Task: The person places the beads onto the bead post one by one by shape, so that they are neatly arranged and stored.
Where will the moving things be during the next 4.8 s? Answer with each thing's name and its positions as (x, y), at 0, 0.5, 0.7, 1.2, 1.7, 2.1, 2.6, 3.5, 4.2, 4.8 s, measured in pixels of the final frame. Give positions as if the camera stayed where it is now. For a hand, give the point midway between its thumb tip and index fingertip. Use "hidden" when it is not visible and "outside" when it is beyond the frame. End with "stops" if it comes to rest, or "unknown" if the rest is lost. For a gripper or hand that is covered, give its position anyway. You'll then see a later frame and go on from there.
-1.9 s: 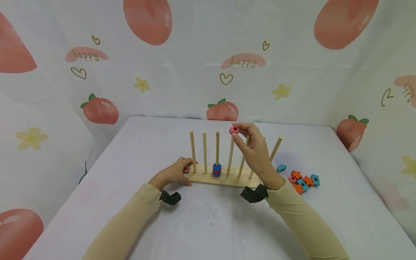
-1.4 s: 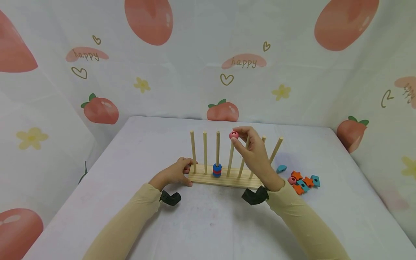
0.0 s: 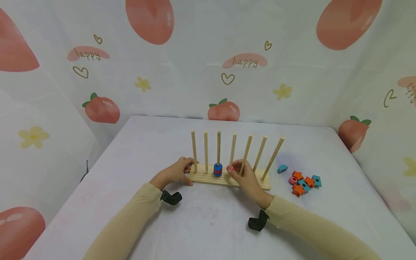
right hand: (228, 168) (228, 169) (228, 170) (228, 171) (228, 172) (229, 172) (242, 180) (294, 168) (294, 182) (292, 183)

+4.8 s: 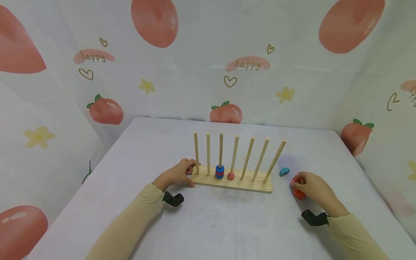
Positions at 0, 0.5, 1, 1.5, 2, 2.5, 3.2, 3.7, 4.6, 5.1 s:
pink round bead: (294, 181) (294, 172) (292, 149) (289, 128) (261, 130) (242, 135) (237, 136) (236, 138) (232, 168) (231, 172)
right hand: (294, 186) (291, 174) (290, 148) (288, 126) (259, 130) (240, 134) (235, 135) (234, 138) (230, 167) (228, 173)

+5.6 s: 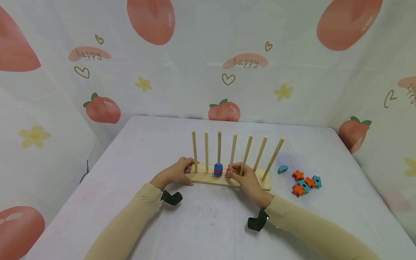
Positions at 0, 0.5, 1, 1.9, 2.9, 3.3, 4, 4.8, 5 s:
teal semicircle bead: (283, 169) (283, 169) (283, 169) (283, 169) (283, 169) (283, 169) (283, 169) (291, 141) (298, 132)
right hand: (226, 171) (227, 171) (230, 169) (263, 182) (295, 154) (284, 162) (279, 171) (288, 143) (294, 133)

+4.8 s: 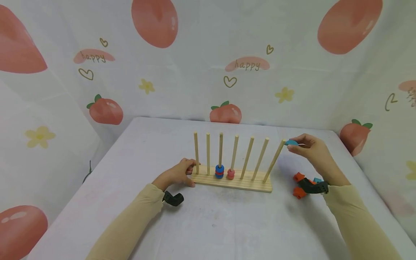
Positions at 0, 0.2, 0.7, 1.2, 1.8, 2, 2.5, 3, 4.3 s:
teal semicircle bead: (292, 143) (299, 133) (288, 122) (260, 129) (254, 135) (252, 137) (251, 140) (247, 153) (242, 174)
right hand: (289, 145) (295, 135) (286, 122) (259, 130) (252, 135) (250, 136) (249, 140) (246, 155) (241, 175)

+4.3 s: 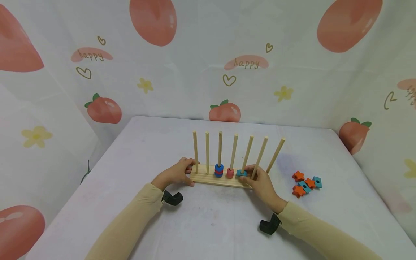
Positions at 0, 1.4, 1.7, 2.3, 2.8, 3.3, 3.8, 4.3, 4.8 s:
right hand: (241, 174) (241, 174) (241, 174) (245, 174) (268, 173) (309, 170) (305, 189) stops

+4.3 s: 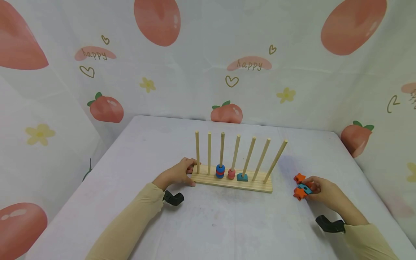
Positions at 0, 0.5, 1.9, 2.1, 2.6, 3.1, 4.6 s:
teal semicircle bead: (305, 188) (304, 187) (295, 141) (284, 135) (261, 131) (255, 136) (245, 167)
right hand: (305, 192) (303, 191) (292, 144) (282, 137) (258, 131) (252, 135) (244, 169)

